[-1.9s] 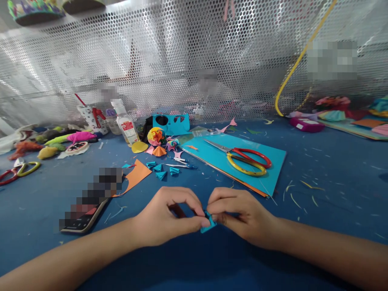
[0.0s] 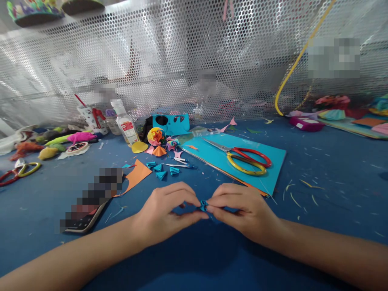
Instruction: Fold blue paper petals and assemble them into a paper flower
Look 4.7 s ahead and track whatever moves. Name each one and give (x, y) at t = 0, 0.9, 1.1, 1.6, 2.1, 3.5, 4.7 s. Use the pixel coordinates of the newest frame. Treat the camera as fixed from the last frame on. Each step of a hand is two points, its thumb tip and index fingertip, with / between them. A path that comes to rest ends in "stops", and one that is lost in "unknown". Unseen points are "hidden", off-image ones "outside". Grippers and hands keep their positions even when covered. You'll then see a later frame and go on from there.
small blue paper petal: (203, 207) (203, 202) (202, 205) (199, 208) (200, 194) (197, 224) (199, 204)
left hand: (204, 218)/(201, 210) (201, 206)/(202, 206) (201, 209)/(198, 209) (207, 217)/(193, 208) (201, 195)/(190, 185) (196, 215)/(200, 217) (194, 203)/(196, 201)
right hand: (209, 207)/(204, 211) (210, 204)/(201, 209) (208, 207)/(201, 212) (207, 210)/(204, 222) (218, 205)/(206, 204) (204, 215)/(199, 217) (203, 204)/(200, 207)

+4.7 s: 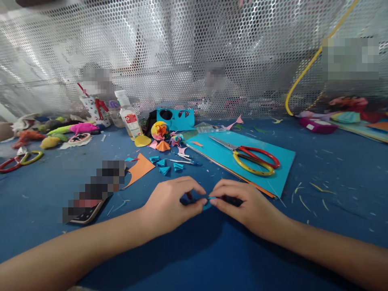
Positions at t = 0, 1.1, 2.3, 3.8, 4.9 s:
small blue paper petal: (207, 202) (214, 202) (205, 195) (220, 206) (218, 201)
left hand: (203, 201)/(204, 199) (213, 203)/(215, 209) (205, 186)/(207, 193) (223, 206)/(219, 199) (217, 198)/(209, 194)
right hand: (212, 202)/(208, 205) (220, 204)/(211, 203) (210, 194)/(218, 203) (228, 205)/(222, 210) (230, 202)/(229, 209)

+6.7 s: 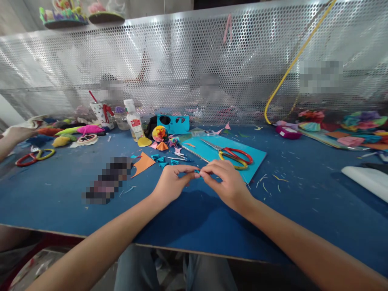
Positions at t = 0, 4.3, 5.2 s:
small blue paper petal: (198, 172) (181, 166) (189, 158)
left hand: (199, 174)/(199, 172) (182, 166)/(179, 164) (183, 154)/(185, 154)
right hand: (202, 173)/(201, 177) (209, 209)/(211, 224) (193, 158)/(186, 154)

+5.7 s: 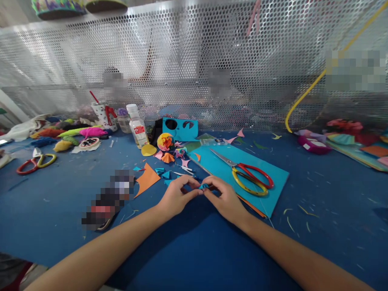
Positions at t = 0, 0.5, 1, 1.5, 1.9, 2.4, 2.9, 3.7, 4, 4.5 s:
small blue paper petal: (204, 188) (188, 187) (184, 196) (214, 224) (229, 226) (235, 222) stops
small folded blue paper petal: (172, 183) (172, 183) (172, 183) (172, 183) (185, 184) (204, 185) (209, 186) (205, 180) stops
left hand: (202, 190)/(201, 188) (192, 193)/(195, 182) (192, 191)/(195, 192) (173, 171)/(175, 172) (186, 186)/(191, 185) (210, 192)/(207, 185) (210, 195)/(214, 191) (209, 192)/(207, 184) (211, 192)/(208, 188) (213, 195)/(210, 192)
right hand: (204, 187)/(202, 187) (196, 189)/(194, 182) (192, 191)/(193, 193) (202, 197)/(204, 197) (208, 196)/(208, 199) (216, 184)/(215, 185) (216, 186)/(210, 187) (213, 193)/(210, 189) stops

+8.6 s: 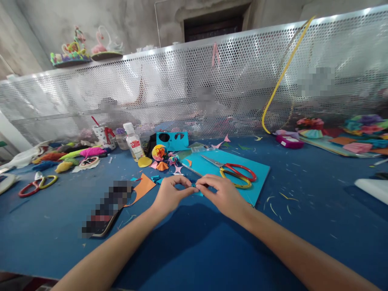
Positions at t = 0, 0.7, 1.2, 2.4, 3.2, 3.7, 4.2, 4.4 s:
left hand: (197, 188)/(192, 188) (196, 187)/(197, 186) (196, 193)/(193, 193) (197, 186)/(185, 180) (198, 192)/(193, 187) stops
right hand: (199, 184)/(196, 190) (200, 184)/(198, 188) (199, 188)/(196, 192) (202, 184)/(194, 178) (198, 188)/(197, 185) stops

